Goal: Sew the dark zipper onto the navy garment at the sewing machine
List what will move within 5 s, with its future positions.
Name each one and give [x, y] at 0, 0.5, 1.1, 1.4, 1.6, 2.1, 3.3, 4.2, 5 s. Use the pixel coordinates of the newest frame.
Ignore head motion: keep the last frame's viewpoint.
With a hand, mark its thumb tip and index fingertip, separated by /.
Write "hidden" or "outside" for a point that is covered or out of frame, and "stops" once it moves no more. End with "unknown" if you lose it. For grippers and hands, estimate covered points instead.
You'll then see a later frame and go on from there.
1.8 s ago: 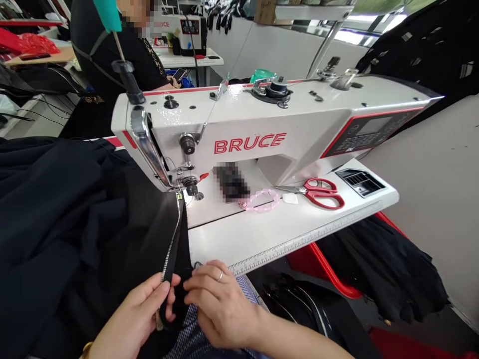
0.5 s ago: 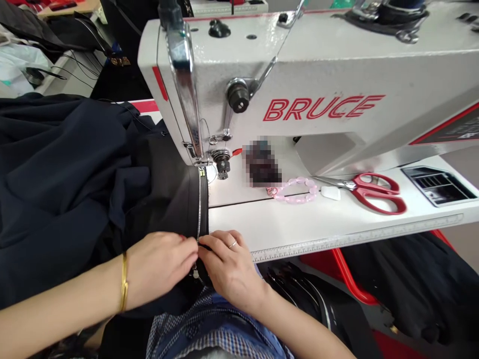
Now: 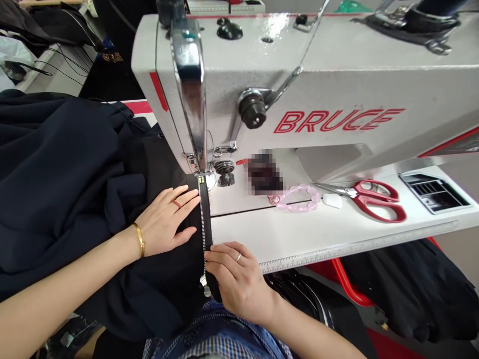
navy garment: [86, 194] [110, 177] [110, 188] [112, 188] [112, 194] [105, 202] [120, 200] [102, 182] [78, 191]
dark zipper: [207, 234] [207, 217] [207, 213] [207, 212] [207, 213] [207, 214] [207, 236] stops
left hand: [193, 226]/[200, 200] [193, 208]/[198, 187] [190, 255]/[203, 242] [196, 238]/[213, 227] [198, 242]/[213, 232] [193, 246]/[208, 234] [192, 221]/[205, 213] [193, 223]/[206, 215] [192, 213]/[199, 209]
right hand: [218, 270]/[204, 268] [214, 246]/[208, 250] [211, 247]/[204, 238] [212, 251]/[208, 250] [210, 257]/[207, 257] [211, 247]/[206, 237] [212, 218]/[215, 219] [214, 217]/[217, 219] [212, 214]/[208, 222]

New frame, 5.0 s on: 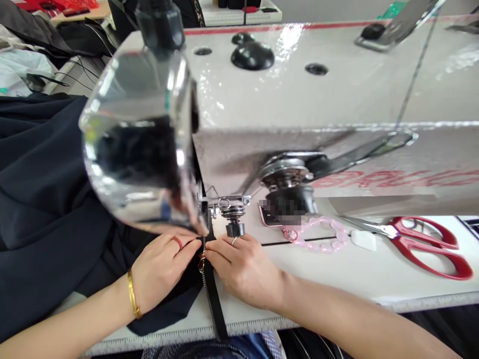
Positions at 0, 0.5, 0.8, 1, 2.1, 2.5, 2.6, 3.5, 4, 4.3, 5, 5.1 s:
navy garment: [60, 229] [70, 228] [73, 203] [67, 191] [48, 200] [48, 205] [50, 213] [71, 203] [85, 200] [77, 200] [64, 201] [62, 204]
dark zipper: [210, 284] [213, 280] [213, 275] [215, 276] [211, 271] [212, 278] [214, 281] [213, 279] stops
left hand: [191, 248]/[200, 242] [191, 242]/[202, 236] [196, 218]/[197, 220] [195, 209]/[192, 218] [193, 208]/[187, 217] [198, 210]/[193, 214] unknown
right hand: [215, 255]/[210, 260] [215, 249]/[210, 254] [216, 231]/[211, 235] [213, 230]/[212, 228] [205, 242]/[208, 244] [206, 243]/[209, 244] [207, 243]/[209, 244] [205, 242]/[207, 239] [206, 242]/[208, 243] stops

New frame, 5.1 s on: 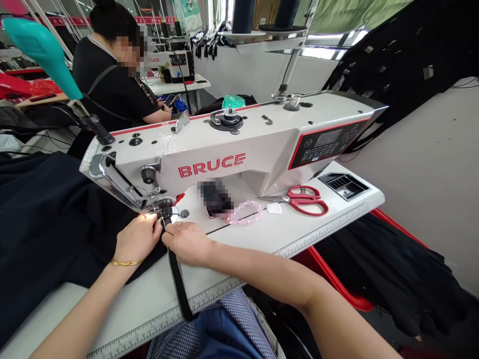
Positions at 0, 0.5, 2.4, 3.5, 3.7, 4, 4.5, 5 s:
navy garment: [52, 229] [7, 249] [4, 351] [43, 302] [35, 308] [2, 357] outside outside
dark zipper: [176, 271] [180, 281] [162, 326] [122, 282] [115, 287] [92, 309] outside outside
left hand: [159, 220]/[154, 228] [149, 221]/[155, 219] outside [69, 331]/[85, 304] [56, 351]/[73, 323] outside unknown
right hand: [170, 243]/[169, 243] [157, 266]/[156, 255] outside outside outside outside unknown

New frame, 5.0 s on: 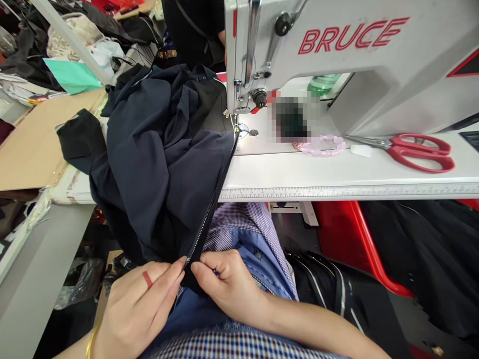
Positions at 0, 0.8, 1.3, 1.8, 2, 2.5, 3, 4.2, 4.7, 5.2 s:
navy garment: [161, 165] [157, 168] [158, 153] [168, 142] [167, 142] [169, 134] [170, 134] [178, 144] [166, 136] [175, 136]
dark zipper: [209, 212] [220, 201] [236, 201] [243, 189] [242, 192] [243, 177] [243, 174] [246, 162] [246, 165] [245, 169]
left hand: [171, 278]/[185, 262] [186, 280]/[197, 271] [230, 161]/[230, 142] [230, 159]/[225, 138] [229, 161]/[237, 152] [229, 144]/[234, 138] [237, 169]/[233, 145] [166, 106]/[143, 100] unknown
right hand: [195, 264]/[219, 284] [205, 267]/[198, 260] [231, 260]/[226, 258] [245, 252]/[239, 251] [240, 249]/[237, 251] [245, 218]/[242, 219] [243, 210]/[240, 215] [248, 193]/[245, 193] [252, 196]/[246, 193] [250, 196]/[240, 195]

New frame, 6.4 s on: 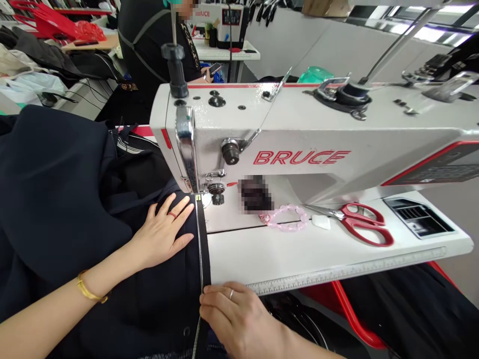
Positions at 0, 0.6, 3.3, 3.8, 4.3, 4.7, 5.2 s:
navy garment: [90, 219] [66, 219] [79, 236] [71, 247] [72, 255] [54, 256] [53, 248]
dark zipper: [204, 257] [203, 245] [200, 219] [199, 228] [194, 227] [193, 211] [192, 216]
left hand: [190, 232]/[193, 206] [196, 247]/[198, 218] unknown
right hand: [210, 313]/[201, 311] [208, 278]/[200, 280] [210, 221]/[201, 222] [210, 220]/[203, 223] [205, 220]/[202, 222] stops

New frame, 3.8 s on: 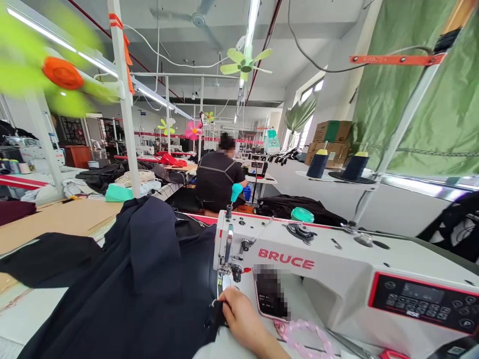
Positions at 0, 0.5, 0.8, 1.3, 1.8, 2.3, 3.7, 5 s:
navy garment: [138, 284] [138, 291] [142, 282] [154, 273] [148, 275] [154, 270] [151, 262] [168, 259]
dark zipper: [217, 311] [213, 309] [216, 290] [216, 293] [213, 297] [215, 296] [208, 300] [227, 296]
right hand: [228, 307]/[221, 307] [224, 304]/[221, 307] [221, 303]/[222, 308] [224, 302]/[220, 306] [216, 307]/[218, 304] [221, 302]/[220, 302] [224, 307]/[216, 304] outside/[206, 344]

